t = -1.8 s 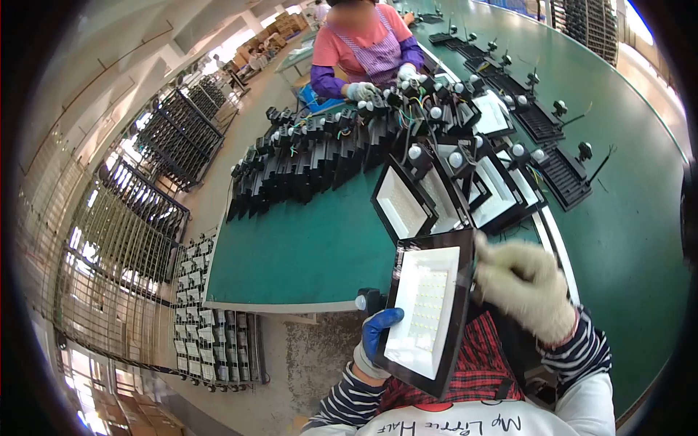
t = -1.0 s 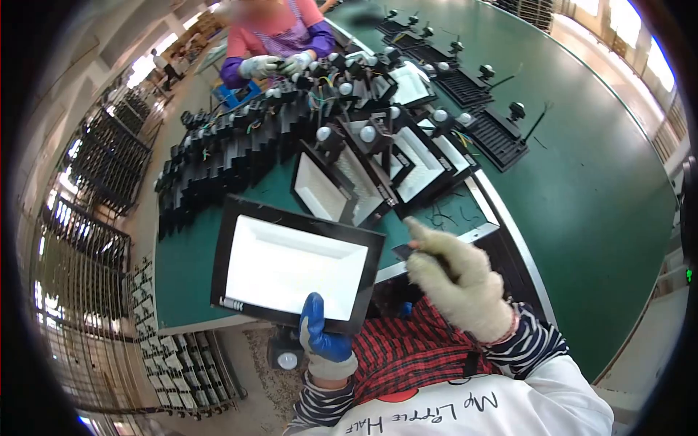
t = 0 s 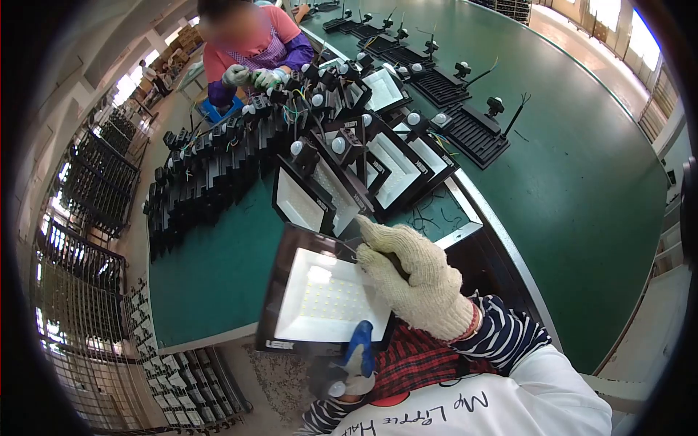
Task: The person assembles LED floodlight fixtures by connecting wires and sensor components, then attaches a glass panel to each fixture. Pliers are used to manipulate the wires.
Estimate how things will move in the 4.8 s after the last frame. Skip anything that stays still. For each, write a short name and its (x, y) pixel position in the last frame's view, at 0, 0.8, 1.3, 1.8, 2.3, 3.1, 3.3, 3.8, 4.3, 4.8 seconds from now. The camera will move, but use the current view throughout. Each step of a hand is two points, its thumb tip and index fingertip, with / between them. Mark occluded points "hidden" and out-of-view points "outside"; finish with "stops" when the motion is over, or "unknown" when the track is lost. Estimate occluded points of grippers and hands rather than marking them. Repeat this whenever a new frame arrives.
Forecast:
black LED floodlight with sensor: (327, 296) (395, 318) (318, 279) (338, 295) (331, 328) (330, 332) (328, 332) (328, 331) (354, 328) (359, 327)
small metal scraper blade: (349, 249) hidden hidden (398, 261) (364, 276) (325, 291) (320, 287) (308, 276) (324, 284) hidden
left hand: (356, 338)/(348, 316) (395, 343)/(378, 311) (322, 313)/(331, 294) (341, 343)/(350, 328) (333, 373)/(334, 356) (321, 365)/(322, 351) (314, 359)/(318, 344) (321, 359)/(324, 345) (365, 368)/(395, 358) (380, 370)/(402, 357)
right hand: (364, 258)/(363, 224) (376, 280)/(356, 250) (379, 312)/(367, 298) (396, 270)/(387, 236) (333, 304)/(330, 286) (331, 298)/(329, 281) (325, 291)/(323, 273) (314, 284)/(315, 265) (330, 295)/(333, 280) (326, 302)/(330, 282)

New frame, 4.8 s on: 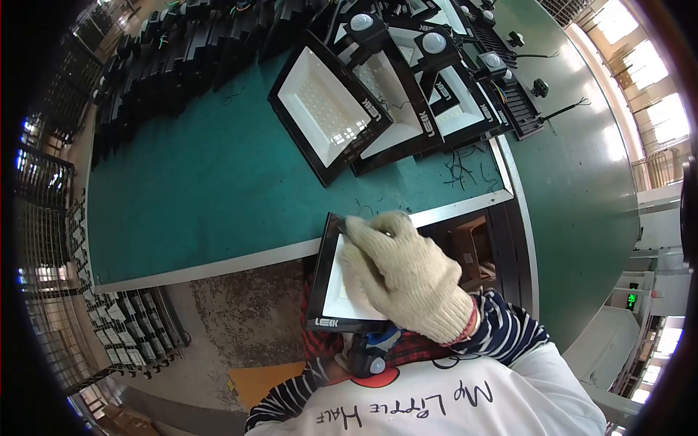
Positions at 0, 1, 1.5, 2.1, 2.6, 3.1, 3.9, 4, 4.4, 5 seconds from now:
black LED floodlight with sensor: (349, 278) (349, 273) (342, 314) (324, 293) (344, 303) (339, 309) (315, 273) (311, 263) (329, 259) (331, 260)
small metal scraper blade: hidden hidden (435, 169) (444, 183) (428, 244) (410, 217) (423, 232) (424, 233) (429, 238) (357, 183)
left hand: (374, 336)/(394, 319) (354, 338)/(362, 318) (335, 361)/(317, 317) (323, 349)/(312, 319) (333, 349)/(317, 297) (298, 337)/(326, 282) (282, 314)/(319, 276) (273, 310)/(316, 262) (334, 312)/(343, 294) (355, 308)/(363, 293)
right hand: (353, 256)/(356, 224) (387, 245)/(387, 211) (415, 175)/(428, 132) (455, 170)/(442, 139) (422, 275)/(409, 244) (432, 208)/(412, 206) (407, 388)/(400, 356) (412, 405)/(402, 376) (439, 261)/(436, 235) (375, 197)/(366, 166)

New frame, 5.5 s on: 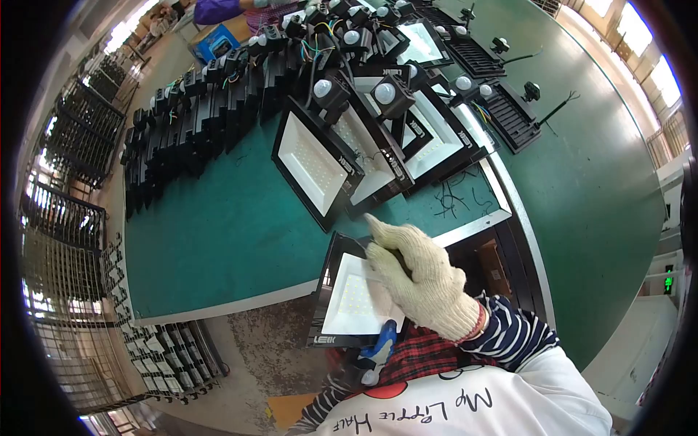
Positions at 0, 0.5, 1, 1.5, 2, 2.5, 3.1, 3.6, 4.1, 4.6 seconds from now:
black LED floodlight with sensor: (354, 296) (351, 296) (359, 300) (366, 299) (368, 308) (370, 294) (379, 319) (346, 300) (317, 294) (335, 292)
small metal scraper blade: (366, 242) (352, 241) (400, 278) hidden hidden hidden (436, 199) (417, 300) hidden hidden
left hand: (376, 324)/(384, 309) (377, 330)/(383, 315) (376, 327)/(381, 312) (379, 322)/(384, 306) (384, 319)/(387, 302) (384, 334)/(386, 315) (373, 363)/(366, 327) (333, 347)/(332, 309) (322, 363)/(317, 331) (309, 337)/(356, 332)
right hand: (371, 253)/(368, 224) (367, 249)/(365, 221) (387, 303)/(402, 242) (395, 287)/(396, 255) (374, 267)/(377, 235) (390, 274)/(394, 245) (445, 196)/(431, 191) (440, 327)/(432, 305) (443, 329)/(440, 297) (391, 298)/(393, 294)

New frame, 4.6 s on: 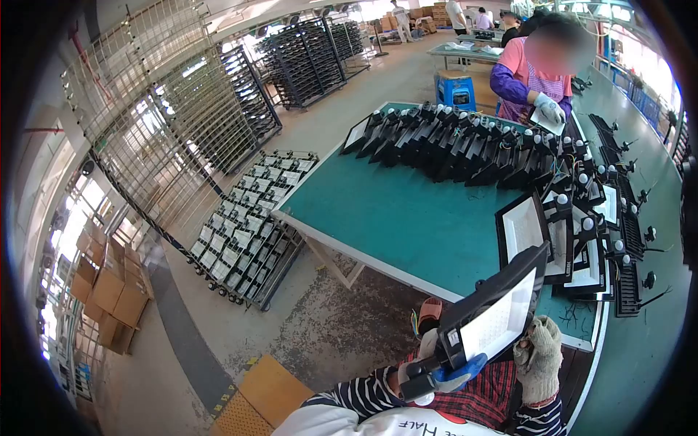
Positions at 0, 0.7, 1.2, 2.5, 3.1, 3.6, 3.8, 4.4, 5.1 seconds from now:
black LED floodlight with sensor: (496, 311) (504, 296) (589, 318) (623, 383) (625, 385) (627, 368) (625, 370) (617, 365) (620, 337)
left hand: (447, 330)/(485, 344) (457, 357)/(468, 324) (499, 320)/(536, 306) (646, 374)/(649, 367) unknown
right hand: (534, 327)/(532, 328) (512, 323)/(491, 325) (558, 338)/(534, 343) (631, 392)/(636, 389) unknown

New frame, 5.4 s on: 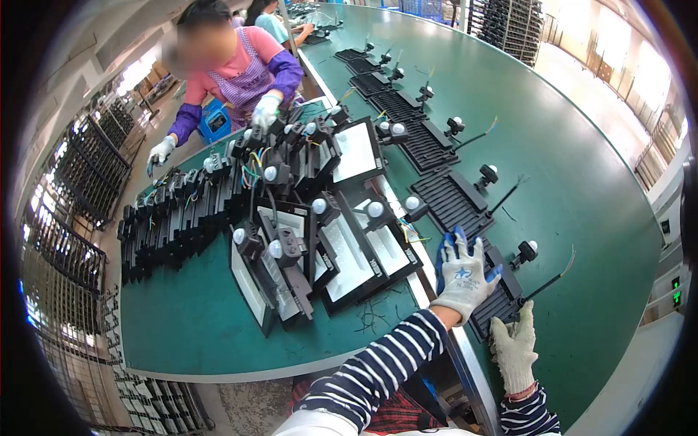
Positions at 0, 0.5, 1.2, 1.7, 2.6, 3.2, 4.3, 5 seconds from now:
black LED floodlight with sensor: (487, 292) (473, 253) (433, 195) stops
black LED floodlight with sensor: (252, 288) (252, 288) (252, 288) (244, 280) (221, 355) (252, 371) (287, 413) (255, 431)
small metal scraper blade: hidden hidden hidden (249, 308) (279, 359) (287, 358) hidden (263, 393)
left hand: (497, 269)/(474, 236) (388, 386)/(391, 363) (230, 296)/(237, 298) (231, 299)/(238, 301) (218, 379)/(223, 350) (255, 395)/(255, 376) (287, 435)/(277, 396) (222, 414)/(246, 389)
right hand: (498, 324)/(530, 304) (493, 275)/(510, 263) (475, 227)/(465, 225) (247, 317)/(271, 300) (266, 344)/(275, 328) (290, 366)/(294, 341) (272, 397)/(254, 376) (254, 413)/(258, 377)

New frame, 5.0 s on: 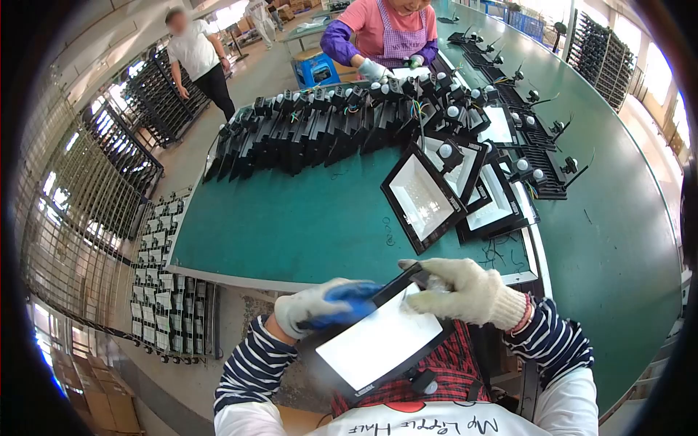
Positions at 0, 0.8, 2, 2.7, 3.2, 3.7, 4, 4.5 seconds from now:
black LED floodlight with sensor: (376, 338) (363, 279) (368, 274) (377, 288) (368, 263) (318, 272) (339, 282) (333, 279)
small metal scraper blade: (428, 281) (486, 263) (441, 297) (438, 218) (442, 246) (445, 270) (449, 257) (445, 257)
left hand: (353, 311)/(376, 291) (353, 318)/(358, 293) (348, 299)/(361, 265) (346, 292)/(392, 289) (339, 274)/(371, 267) (338, 316)/(333, 302) (354, 326)/(352, 311) (339, 322)/(341, 310)
right hand: (417, 300)/(417, 269) (492, 263)/(487, 249) (444, 319)/(449, 310) (451, 212)/(443, 220) (410, 357)/(395, 334) (451, 282)/(451, 267) (456, 265)/(455, 252) (454, 264)/(454, 242)

